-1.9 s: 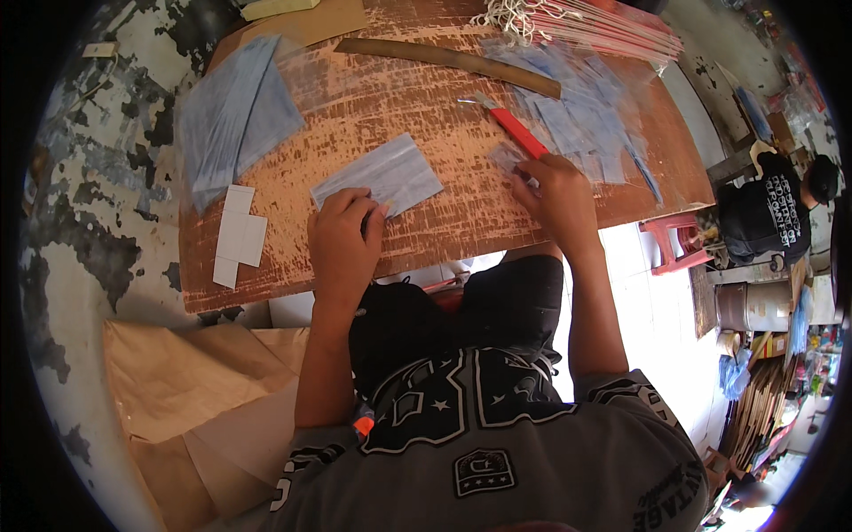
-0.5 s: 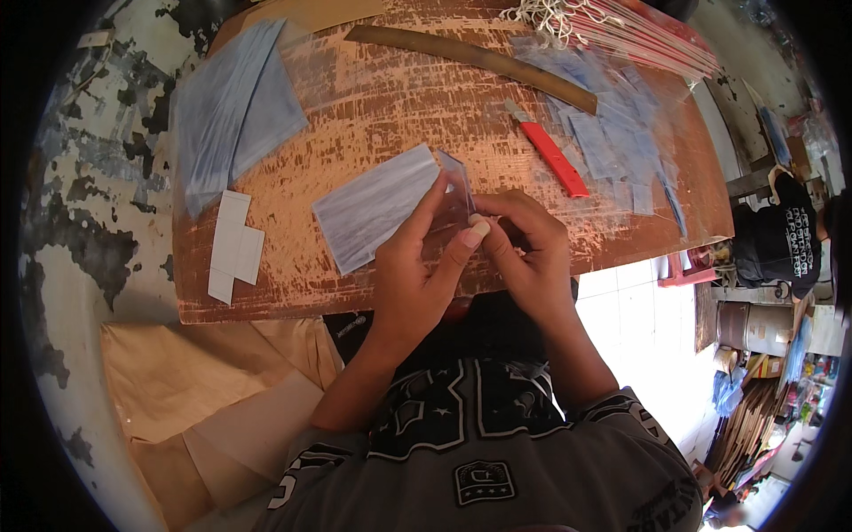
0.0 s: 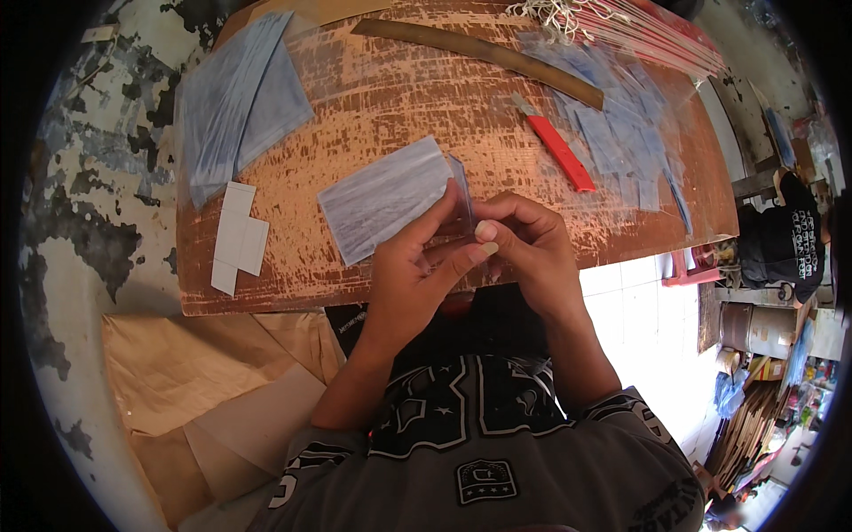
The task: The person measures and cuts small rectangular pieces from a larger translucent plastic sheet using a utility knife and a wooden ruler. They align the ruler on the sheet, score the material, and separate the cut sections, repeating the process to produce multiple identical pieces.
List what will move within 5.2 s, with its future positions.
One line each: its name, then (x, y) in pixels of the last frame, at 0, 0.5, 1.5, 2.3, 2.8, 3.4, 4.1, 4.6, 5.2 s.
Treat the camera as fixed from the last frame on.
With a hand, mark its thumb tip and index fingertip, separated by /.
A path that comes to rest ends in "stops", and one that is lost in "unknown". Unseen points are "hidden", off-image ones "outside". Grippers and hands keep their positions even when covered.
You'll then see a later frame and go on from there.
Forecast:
small clear plastic piece: (459, 197) (465, 206) (470, 203) (477, 198) (478, 201) (487, 208) (476, 198) (482, 199) (483, 199)
left hand: (477, 247)/(455, 184) (472, 253)/(451, 189) (480, 256)/(460, 186) (487, 248)/(465, 181) (485, 249)/(467, 185) (473, 246)/(461, 188) (480, 251)/(464, 188) (485, 250)/(466, 186) (452, 240)/(450, 187)
right hand: (477, 226)/(466, 209) (481, 231)/(466, 225) (489, 228)/(480, 227) (495, 221)/(488, 223) (494, 221)/(488, 217) (517, 204)/(508, 199) (494, 223)/(493, 210) (499, 221)/(496, 208) (511, 203)/(517, 166)

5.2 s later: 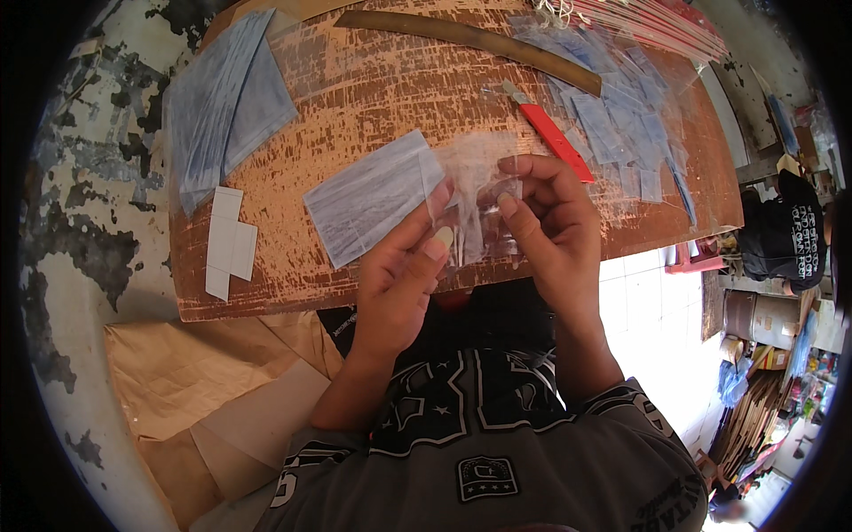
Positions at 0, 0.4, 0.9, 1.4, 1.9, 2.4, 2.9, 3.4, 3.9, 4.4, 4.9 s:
small clear plastic piece: (471, 197) (463, 204) (473, 227) (563, 182) (556, 177) (564, 164) (572, 151) (580, 138) (579, 141) (577, 144) (575, 147)
long brown ruler: (474, 40) (474, 40) (474, 40) (474, 40) (474, 40) (474, 40) (474, 40) (474, 40) (471, 39) (477, 26) (417, 137)
left hand: (438, 242)/(438, 184) (456, 252)/(422, 183) (467, 247)/(454, 207) (401, 237)/(399, 215) (369, 204)/(369, 185) (389, 212)/(385, 198) (388, 215)/(384, 198) (392, 220)/(385, 200) (392, 221)/(386, 200) (395, 211)/(389, 198) (386, 210)/(385, 201)
right hand: (501, 200)/(508, 160) (480, 231)/(480, 183) (495, 242)/(477, 208) (623, 166)/(597, 151) (553, 165)/(566, 136) (557, 152)/(566, 135) (553, 153)/(563, 133) (565, 137)/(575, 109) (578, 88)/(576, 58) (585, 61)/(590, 56) (472, 223)/(480, 191)

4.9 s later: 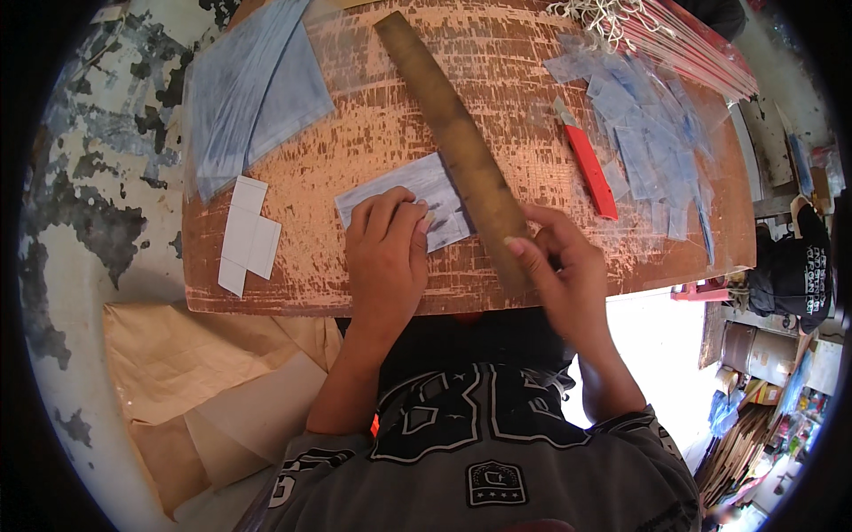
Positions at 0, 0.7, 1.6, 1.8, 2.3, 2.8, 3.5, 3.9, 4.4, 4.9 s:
long brown ruler: (461, 149) (421, 164) (414, 174) (413, 174) (409, 173) (407, 173) (406, 173) (405, 173) (409, 173) (413, 174)
left hand: (422, 221)/(421, 212) (438, 222)/(417, 189) (433, 226)/(415, 183) (428, 227)/(415, 184) (420, 223)/(412, 186) (420, 227)/(409, 183) (425, 226)/(411, 184) (426, 225)/(410, 185) (427, 226)/(414, 183) (430, 225)/(416, 182)
right hand: (510, 246)/(520, 214) (458, 289)/(483, 235) (443, 300)/(475, 245) (440, 300)/(472, 247) (437, 299)/(468, 247) (438, 299)/(467, 249) (439, 299)/(468, 250) stops

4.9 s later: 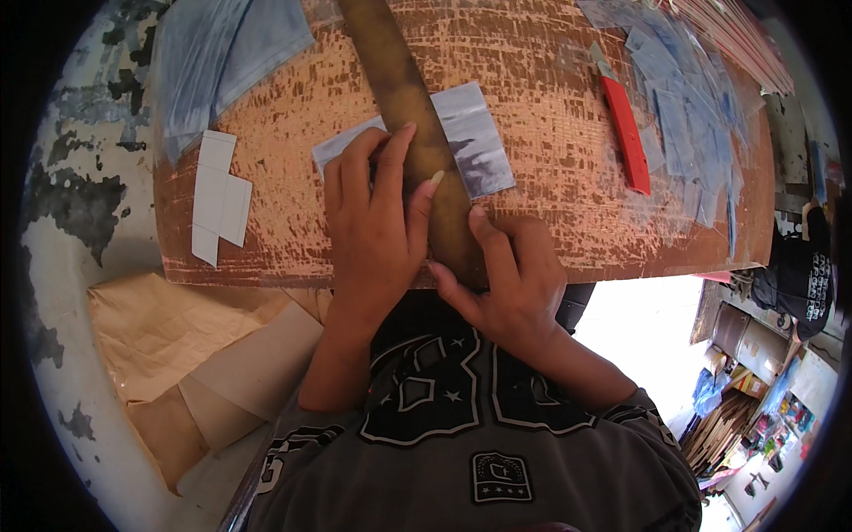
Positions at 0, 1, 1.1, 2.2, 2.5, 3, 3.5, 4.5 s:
left hand: (430, 181)/(414, 128) (432, 182)/(411, 126) (432, 181)/(411, 126) (432, 181)/(412, 126) (428, 183)/(409, 124) (430, 180)/(411, 125) (433, 188)/(428, 137) (455, 212)/(432, 134)
right hand: (443, 265)/(479, 209) (442, 263)/(478, 210) (442, 263)/(478, 210) (443, 262)/(478, 211) (441, 264)/(476, 211) (441, 264)/(476, 210) (442, 263)/(477, 209) (618, 127)/(635, 97)

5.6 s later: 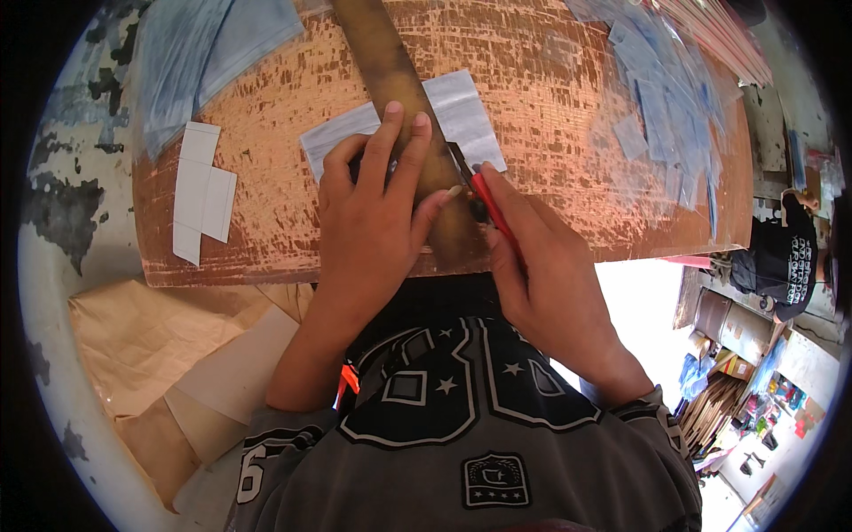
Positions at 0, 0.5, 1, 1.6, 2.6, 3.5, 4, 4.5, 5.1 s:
long brown ruler: (403, 106) (404, 106) (403, 104) (401, 100) (404, 105) (404, 107) (399, 86) stops
red utility knife: (489, 199) (484, 199) (495, 235) (610, 128) (608, 138) stops
right hand: (499, 235)/(491, 169) (496, 237)/(488, 166) (510, 279)/(504, 204) (596, 138)/(619, 106) (502, 181)/(480, 153) (493, 177)/(479, 157) (491, 200)/(478, 157) (508, 206)/(506, 166) (503, 191)/(506, 156)

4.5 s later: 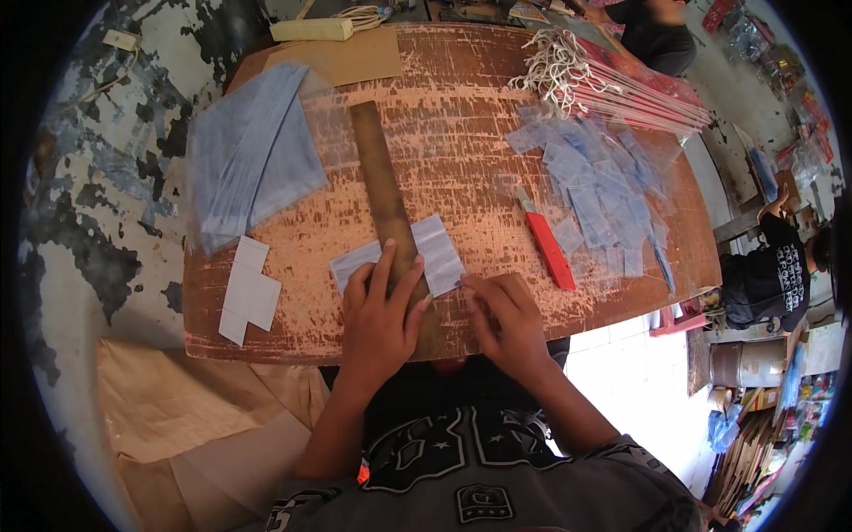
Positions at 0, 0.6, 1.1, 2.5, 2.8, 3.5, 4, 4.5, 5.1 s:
left hand: (421, 303)/(420, 263) (421, 296)/(418, 258) (422, 294)/(419, 257) (425, 297)/(403, 253) stops

